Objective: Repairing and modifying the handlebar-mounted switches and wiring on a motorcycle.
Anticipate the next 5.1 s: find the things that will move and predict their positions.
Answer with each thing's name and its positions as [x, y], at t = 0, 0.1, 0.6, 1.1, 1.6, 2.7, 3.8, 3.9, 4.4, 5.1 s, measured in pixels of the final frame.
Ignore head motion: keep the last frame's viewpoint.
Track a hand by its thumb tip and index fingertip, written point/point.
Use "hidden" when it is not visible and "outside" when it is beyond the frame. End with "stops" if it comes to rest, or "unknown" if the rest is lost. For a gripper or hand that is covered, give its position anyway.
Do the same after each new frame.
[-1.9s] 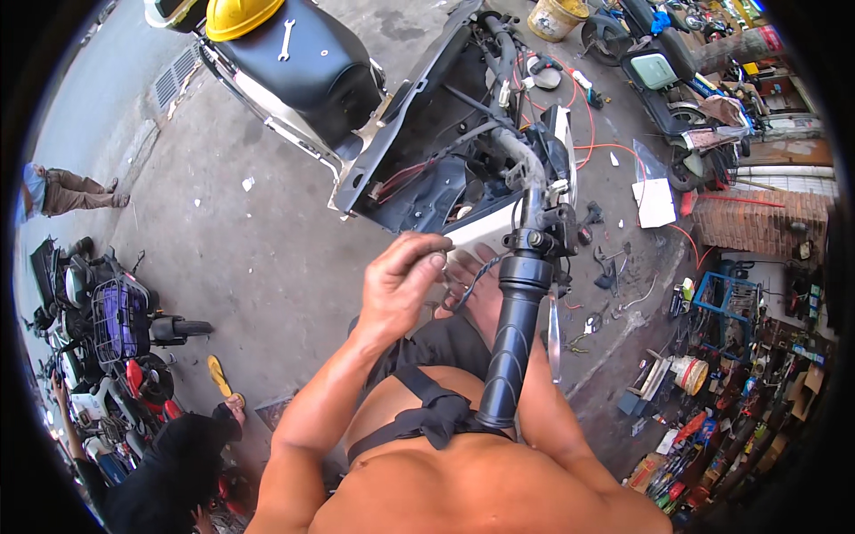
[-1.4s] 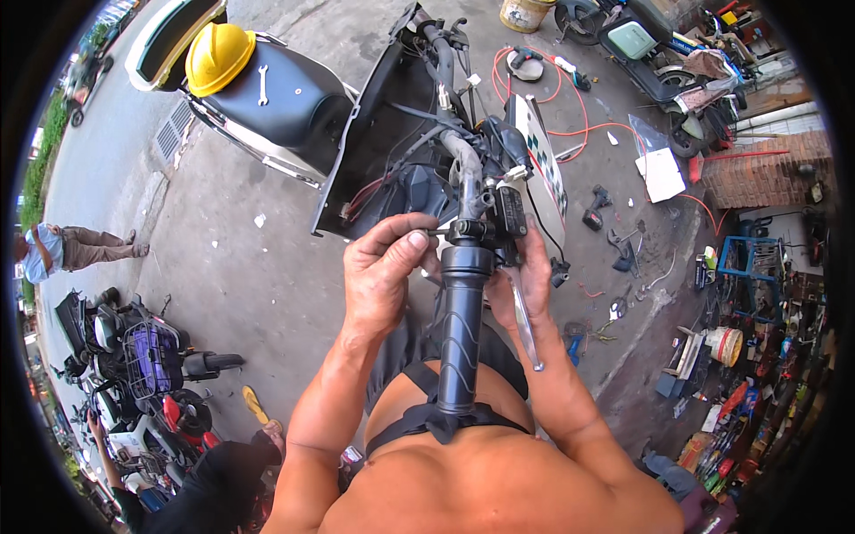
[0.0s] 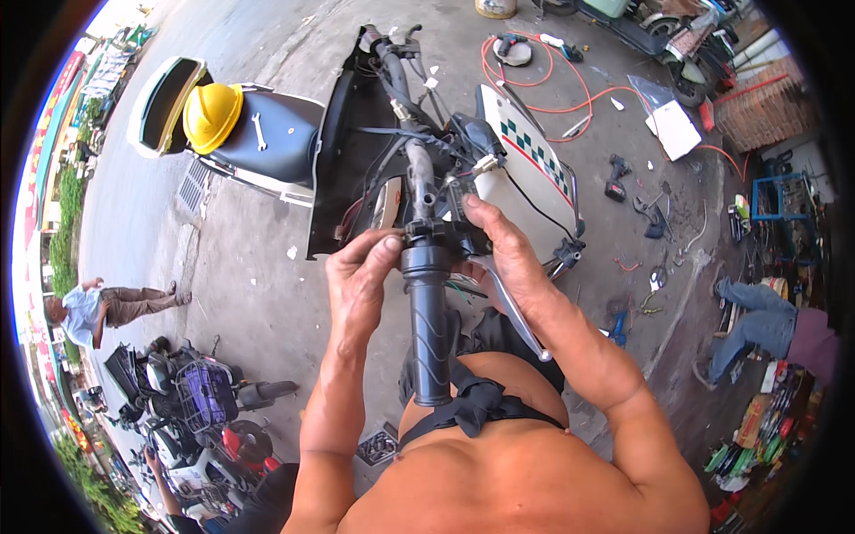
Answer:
T-handle socket wrench: hidden hidden hidden hidden hidden hidden [460, 397] [460, 397] [462, 391] [440, 484]
left hand: [396, 242]/[397, 234] [396, 235]/[402, 238] [414, 248]/[413, 234] [412, 235]/[414, 241] [408, 233]/[411, 238] [412, 246]/[410, 234] [515, 448]/[514, 448] [518, 451]/[517, 451] [515, 472]/[515, 472] [425, 485]/[424, 478]
right hand: [478, 195]/[452, 209] [475, 196]/[446, 212] [483, 191]/[445, 221] [485, 186]/[445, 206] [480, 188]/[449, 209] [481, 188]/[455, 209] [503, 383]/[508, 374] [503, 385]/[506, 376] [478, 386]/[479, 378] [473, 463]/[466, 457]

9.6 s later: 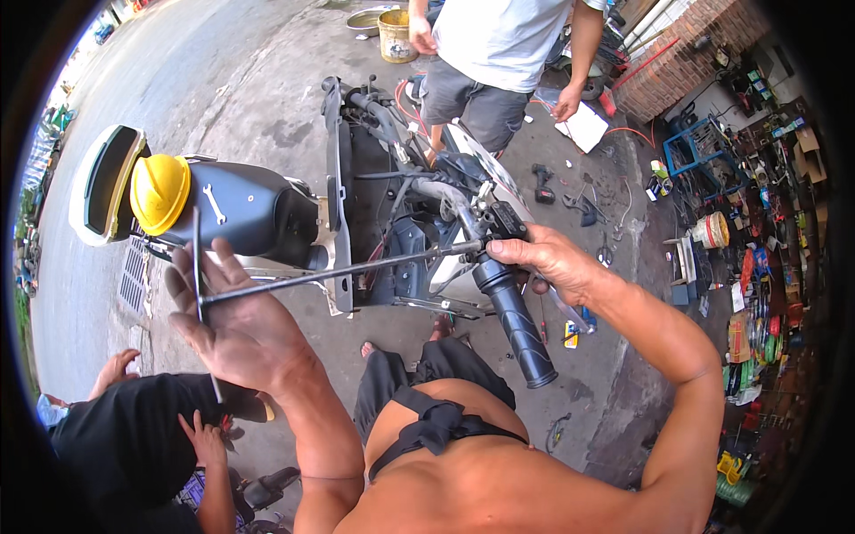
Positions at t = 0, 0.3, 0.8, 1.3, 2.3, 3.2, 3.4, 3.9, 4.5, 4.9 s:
T-handle socket wrench: [321, 276] [333, 287] [329, 298] [328, 324] [331, 312] [326, 303] [328, 308] [317, 290] [325, 296] [319, 321]
left hand: [167, 325]/[168, 266] [189, 309]/[208, 330] [175, 337]/[170, 306] [256, 339]/[249, 334] [261, 331]/[257, 330] [186, 321]/[203, 336] [217, 316]/[226, 293] [171, 326]/[167, 297] [223, 306]/[230, 288] [255, 362]/[240, 338]
right hand: [494, 244]/[494, 257] [493, 241]/[492, 251] [493, 241]/[491, 244] [494, 241]/[496, 243] [495, 241]/[497, 240] [506, 231]/[497, 246] [524, 219]/[495, 240] [527, 209]/[476, 233] [535, 212]/[481, 228] [527, 217]/[477, 230]

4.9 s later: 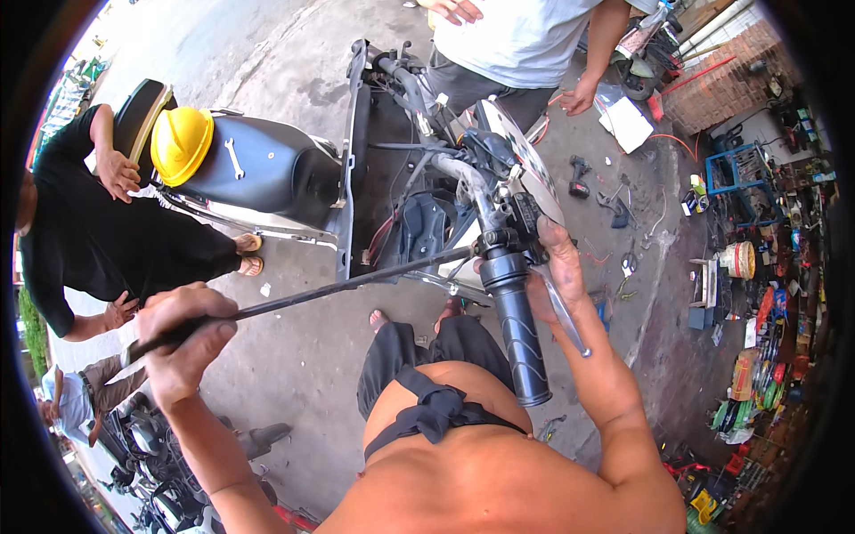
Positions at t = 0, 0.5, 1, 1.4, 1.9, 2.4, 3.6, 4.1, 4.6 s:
T-handle socket wrench: [307, 295] [333, 281] [315, 247] [316, 266] [311, 268] [313, 268] [319, 266] [335, 279] [329, 275]
left hand: [235, 330]/[225, 303] [234, 305]/[228, 293] [144, 269]/[153, 210] [168, 255]/[181, 267] [148, 283]/[143, 246] [156, 263]/[159, 283] [167, 267]/[159, 276] [180, 281]/[192, 304] [174, 271]/[189, 304]
right hand: [554, 215]/[498, 219] [547, 214]/[509, 222] [550, 213]/[507, 217] [551, 213]/[507, 215] [555, 210]/[503, 220] [555, 212]/[504, 222] [540, 215]/[499, 228] [540, 213]/[506, 227] [512, 221]/[490, 236]

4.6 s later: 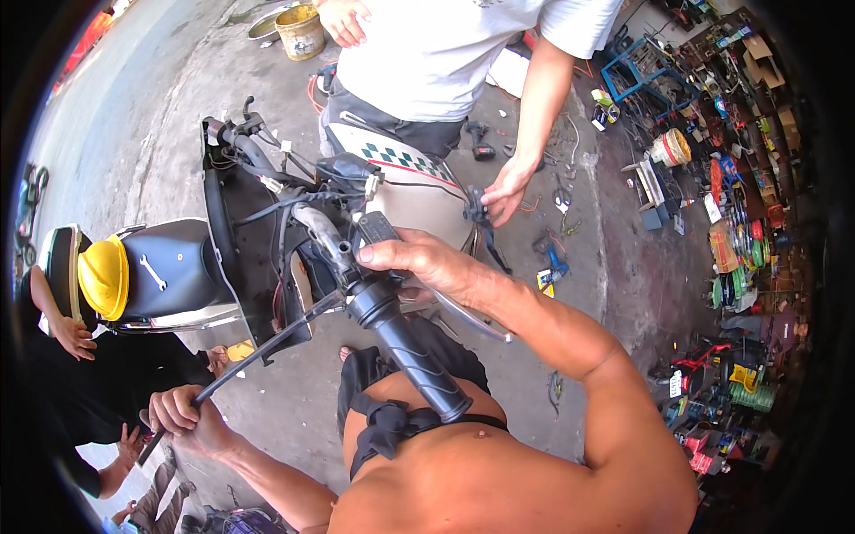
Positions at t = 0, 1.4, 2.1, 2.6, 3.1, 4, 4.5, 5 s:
T-handle socket wrench: [254, 356] [256, 360] [255, 361] [253, 368] [257, 368] [249, 370] [243, 416] [306, 416]
left hand: [139, 409]/[161, 431] [147, 417]/[173, 439] [151, 418]/[176, 442] [150, 422]/[176, 443] [158, 419]/[177, 440] [148, 421]/[168, 439] [126, 435]/[160, 459] [265, 419]/[279, 424]
right hand: [367, 249]/[363, 265] [391, 213]/[364, 257] [458, 222]/[466, 208] [452, 211]/[465, 194] [429, 212]/[422, 202] [414, 266]/[399, 262] [444, 332]/[438, 333] [486, 275]/[493, 263]

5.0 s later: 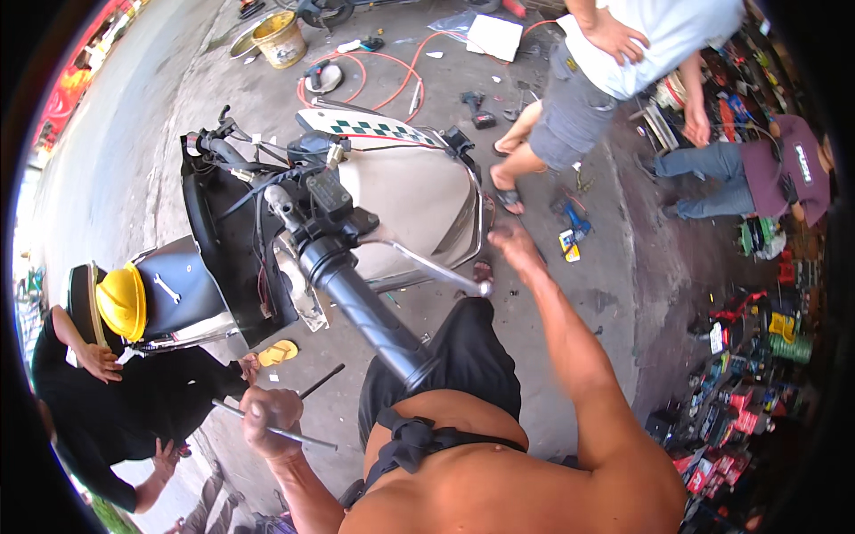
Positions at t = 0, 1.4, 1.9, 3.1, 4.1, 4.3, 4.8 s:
T-handle socket wrench: [297, 399] [477, 295] [480, 305] [489, 315] [485, 309] [484, 308] [459, 330]
brake master cylinder with black lever: [457, 142] [443, 177] [425, 186] [367, 187] [361, 186] [363, 190] [382, 183]
left hand: [253, 403]/[272, 409] [488, 273]/[463, 268] [487, 271]/[468, 260] [494, 285]/[477, 265] [491, 278]/[478, 260] [490, 273]/[477, 258] [440, 313]/[432, 303]
right hand: [491, 236]/[498, 223] [425, 203]/[442, 186] [445, 168]/[416, 182] [383, 167]/[360, 185] [378, 164]/[355, 183] [379, 163]/[357, 190] [379, 174]/[374, 188]

